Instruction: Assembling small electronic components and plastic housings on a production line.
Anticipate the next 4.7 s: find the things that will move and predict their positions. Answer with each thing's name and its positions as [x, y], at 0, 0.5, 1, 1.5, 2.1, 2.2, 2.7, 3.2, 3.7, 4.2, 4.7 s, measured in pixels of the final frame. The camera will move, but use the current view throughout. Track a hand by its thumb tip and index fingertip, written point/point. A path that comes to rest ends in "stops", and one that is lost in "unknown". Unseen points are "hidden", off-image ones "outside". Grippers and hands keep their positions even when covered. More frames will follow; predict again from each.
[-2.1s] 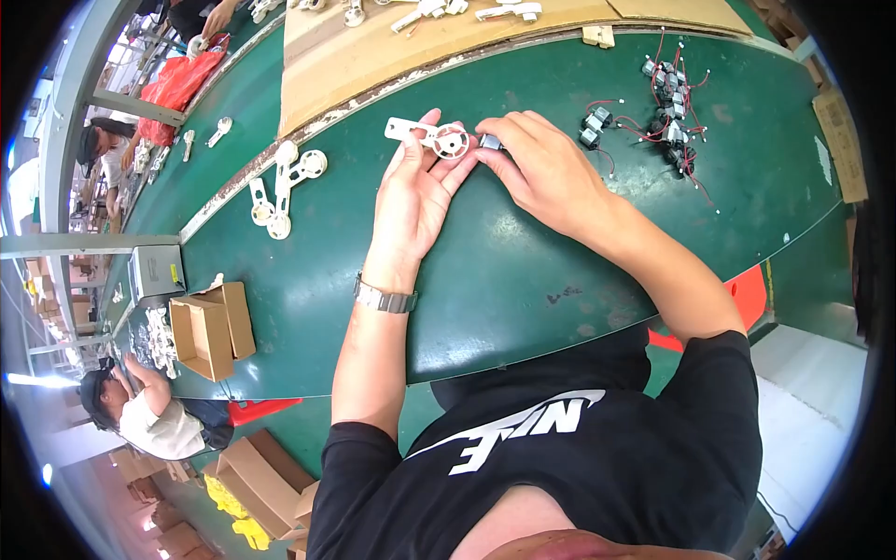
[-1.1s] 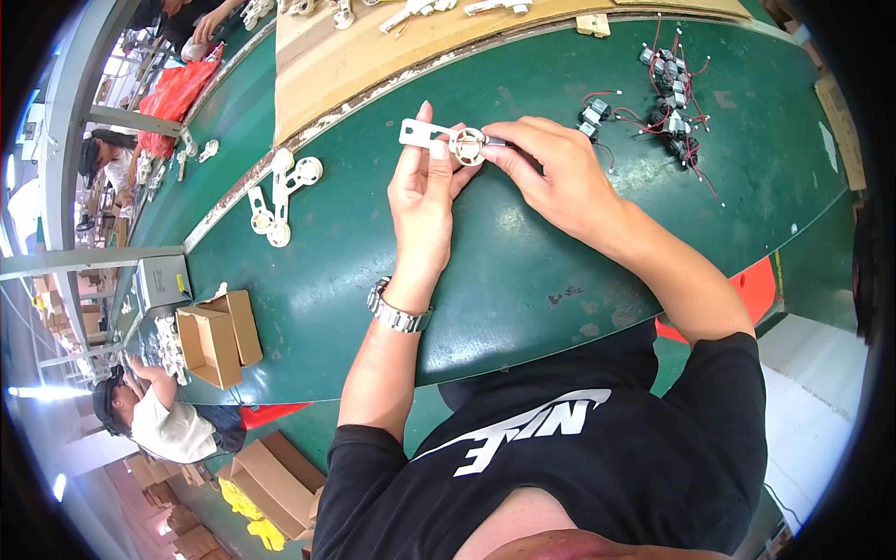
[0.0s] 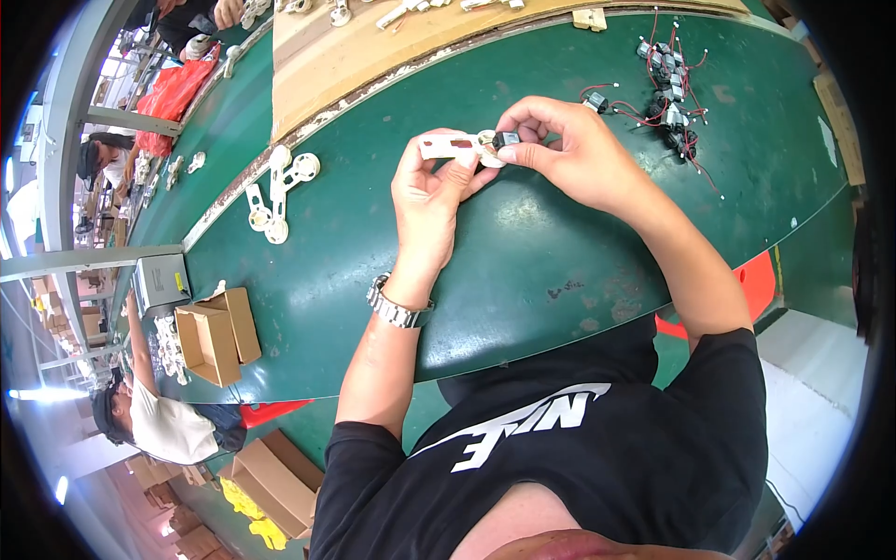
white plastic fan housing: [463, 147] [472, 147] [466, 144] [461, 142] [467, 144] [474, 146] [470, 148] [474, 149] [477, 148] [433, 33] [418, 16]
white plastic fan housing: [277, 174] [277, 174] [277, 174] [277, 174] [277, 174] [277, 174] [277, 174] [277, 174] [277, 174] [275, 171] [344, 130]
small wired motor: [507, 140] [501, 136] [496, 138] [490, 142] [494, 144] [499, 145] [497, 151] [499, 153] [502, 155] [454, 23] [429, 12]
left hand: [470, 152]/[462, 134] [476, 157]/[469, 135] [468, 154]/[463, 132] [458, 150]/[455, 129] [459, 154]/[458, 129] [470, 159]/[469, 139] [470, 157]/[469, 134] [476, 158]/[477, 139] [476, 155]/[477, 137] [315, 184]/[300, 147] [363, 138]/[340, 120]
right hand: [507, 154]/[506, 138] [511, 147]/[505, 130] [501, 148]/[494, 131] [503, 152]/[499, 130] [488, 157]/[471, 134] [487, 159]/[467, 133] [496, 139]/[475, 143] [495, 150]/[478, 147] [495, 156]/[483, 149] [455, 5]/[459, 20] [607, 122]/[571, 110]

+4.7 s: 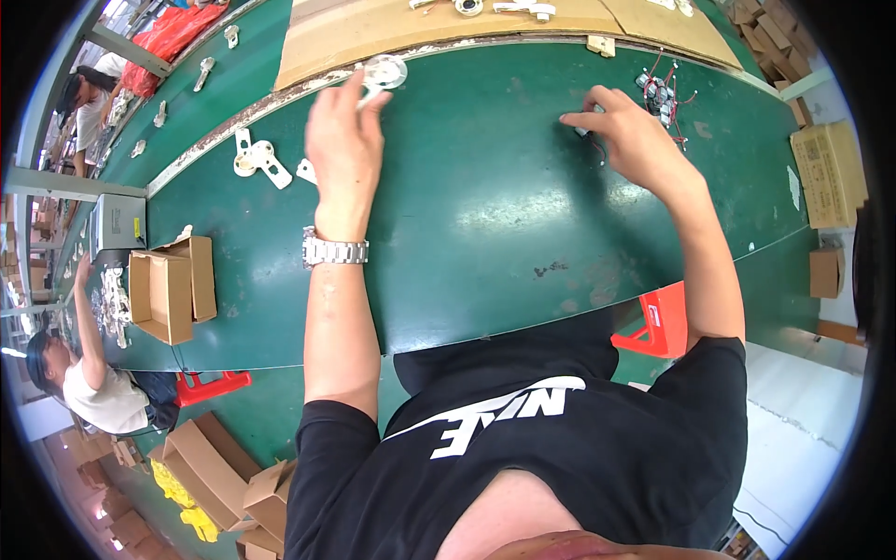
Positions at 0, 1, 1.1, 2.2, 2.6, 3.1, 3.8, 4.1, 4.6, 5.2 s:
white plastic fan housing: [372, 81] [469, 114] [470, 115] [485, 125] [481, 127] [482, 126] [486, 129] [487, 130] [469, 124] [490, 139]
small wired motor: [582, 130] [513, 126] [514, 127] [516, 121] [506, 129] [501, 129] [508, 131] [505, 132] [485, 127] [508, 142]
left hand: [380, 98]/[362, 76] [460, 131]/[459, 108] [462, 132]/[461, 109] [477, 144]/[480, 119] [486, 144]/[486, 119] [487, 147]/[486, 121] [489, 148]/[485, 123] [486, 147]/[485, 123] [463, 122]/[468, 116] [489, 135]/[491, 128]
right hand: [603, 131]/[574, 115] [514, 136]/[505, 123] [515, 137]/[505, 124] [514, 134]/[508, 110] [509, 143]/[502, 119] [515, 140]/[503, 117] [520, 139]/[512, 119] [518, 138]/[517, 124] [498, 148]/[497, 113] [502, 139]/[486, 137]

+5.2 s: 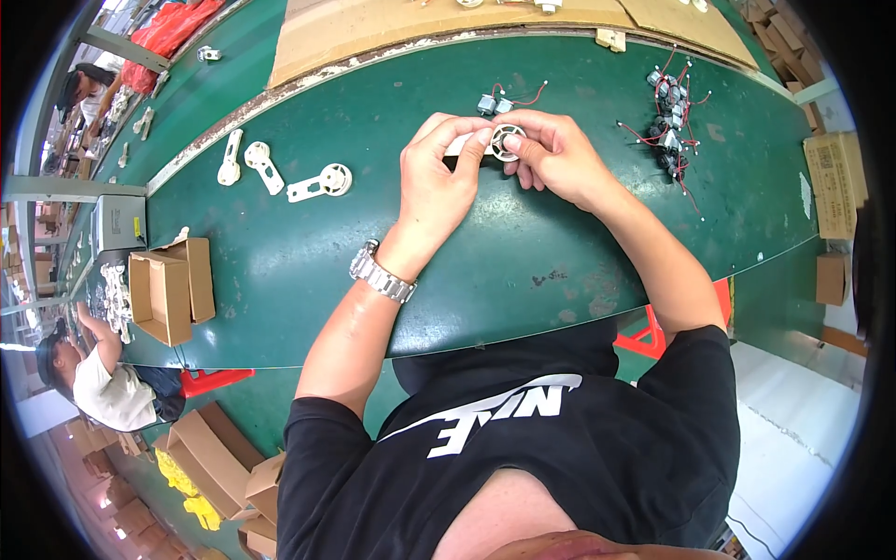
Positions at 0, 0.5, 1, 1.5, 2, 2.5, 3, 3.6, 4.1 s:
small wired motor: [508, 143] [507, 142] [510, 142] [513, 146] [506, 143] [506, 144] [504, 145] [514, 162] [513, 162]
left hand: [488, 136]/[490, 128] [482, 134]/[475, 116] [488, 135]/[478, 115] [495, 140]/[485, 114] [486, 134]/[470, 109] [483, 130]/[463, 106] [482, 132]/[468, 108] [494, 139]/[478, 112] [493, 141]/[477, 111]
right hand: [501, 140]/[485, 136] [502, 151]/[488, 138] [503, 146]/[486, 137] [506, 143]/[486, 140] [505, 135]/[484, 136] [499, 147]/[484, 146] [496, 145]/[487, 150] [509, 164]/[494, 166] [510, 166]/[496, 166]

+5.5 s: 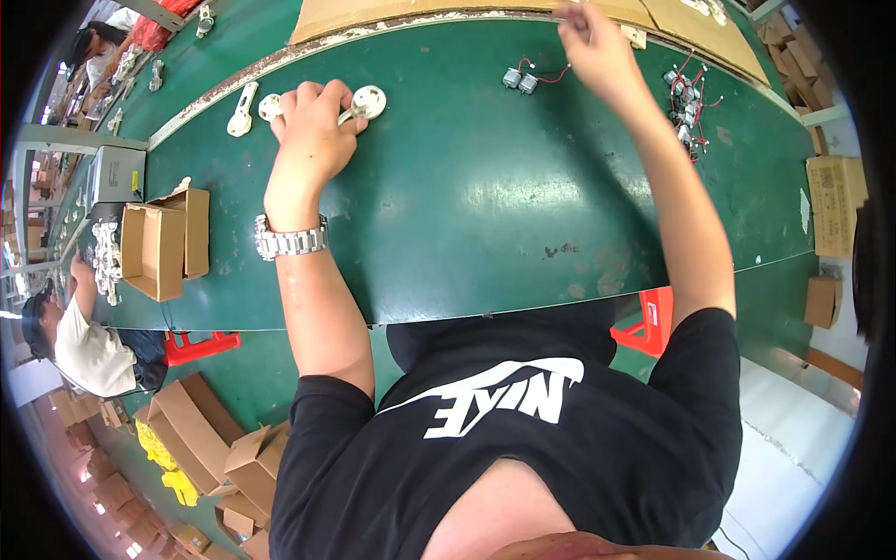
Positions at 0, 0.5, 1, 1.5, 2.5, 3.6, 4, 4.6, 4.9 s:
white plastic fan housing: [356, 108] [452, 74] [476, 84] [472, 80] [468, 96] stops
small wired motor: [528, 84] [534, 63] [534, 78] [523, 84] [501, 96] stops
small wired motor: [511, 78] [525, 82] [550, 95] hidden hidden [545, 151] stops
left hand: [353, 124]/[343, 103] [452, 90]/[446, 60] [470, 101]/[477, 70] [467, 100]/[470, 68] [462, 100]/[464, 88] [467, 89]/[459, 78] [456, 86]/[451, 80] stops
right hand: [558, 30]/[550, 17] [516, 67]/[525, 53] [514, 76]/[523, 68] [514, 97]/[521, 93] [497, 111]/[490, 87] [505, 102]/[493, 83] [506, 105]/[498, 90] [507, 104]/[495, 85] [506, 103]/[494, 80]

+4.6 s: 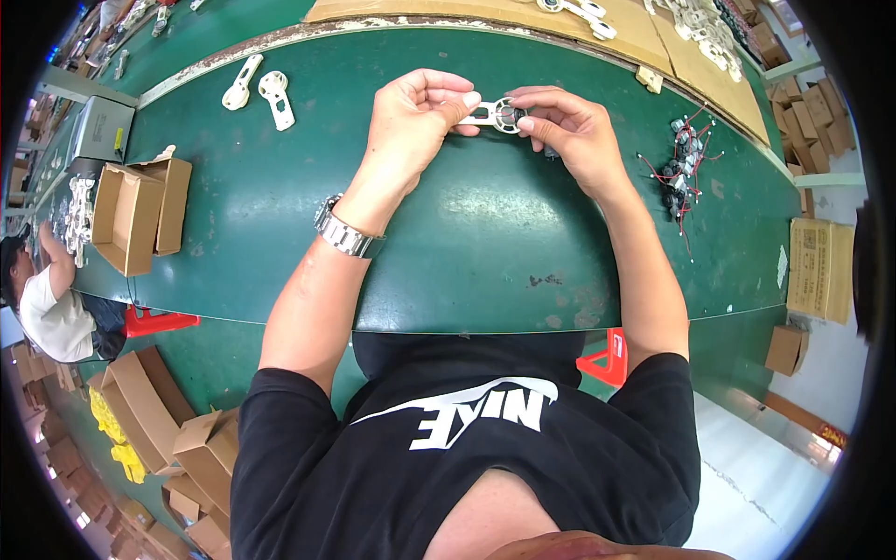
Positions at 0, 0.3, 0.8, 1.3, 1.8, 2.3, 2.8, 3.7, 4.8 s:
white plastic fan housing: [490, 115] [489, 112] [503, 114] [510, 123] [503, 117] [501, 116] [504, 117] [581, 14] hidden
white plastic fan housing: [277, 98] [277, 98] [277, 98] [277, 98] [277, 98] [277, 98] [277, 98] [276, 94] [504, 86]
small wired motor: [512, 115] [513, 113] [526, 118] [532, 125] [525, 122] [526, 120] [528, 122] hidden hidden
small wired motor: [550, 151] [550, 151] [550, 151] [550, 151] [550, 151] [550, 151] [550, 151] [550, 151] [583, 114]
left hand: [478, 98]/[471, 88] [480, 98]/[473, 85] [495, 100]/[488, 86] [505, 112]/[496, 97] [491, 101]/[482, 86] [494, 102]/[487, 87] [500, 102]/[493, 91] [302, 98]/[254, 114] [477, 88]/[481, 89]
right hand: [520, 126]/[512, 105] [520, 126]/[512, 100] [528, 110]/[504, 101] [518, 112]/[507, 113] [517, 116]/[501, 117] [522, 113]/[505, 117] [521, 113]/[504, 113] [566, 15]/[554, 16] [563, 121]/[581, 101]

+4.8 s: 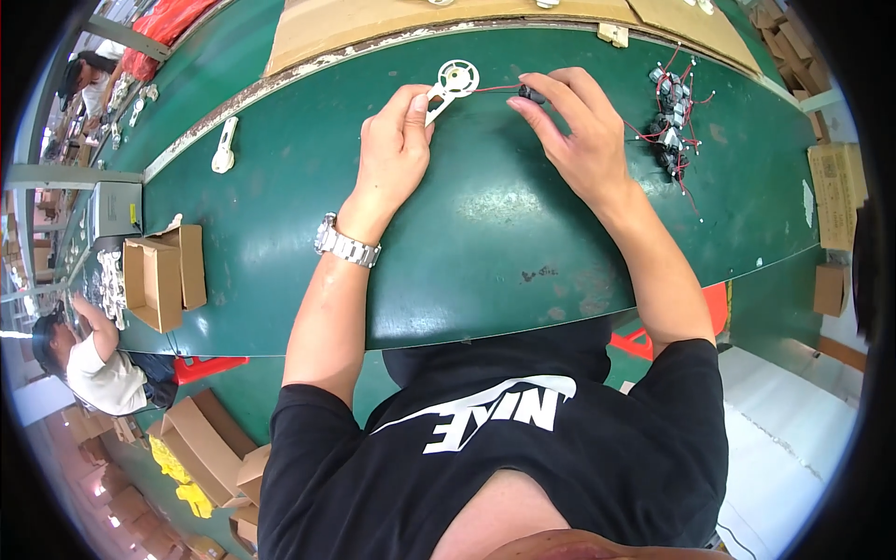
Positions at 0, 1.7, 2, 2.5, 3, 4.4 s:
white plastic fan housing: [448, 90] [476, 127] [476, 125] [477, 124] [481, 120] [471, 140]
small wired motor: [532, 94] [497, 133] [499, 128] [503, 116] [507, 116] [499, 124]
left hand: [428, 98]/[436, 96] [463, 116]/[471, 113] [464, 121]/[471, 114] [463, 119]/[468, 105] [465, 119]/[469, 112] [452, 123]/[472, 125]
right hand: [519, 106]/[529, 80] [498, 140]/[494, 117] [501, 143]/[503, 122] [503, 129]/[515, 108] [507, 130]/[516, 109] [506, 133]/[499, 112]

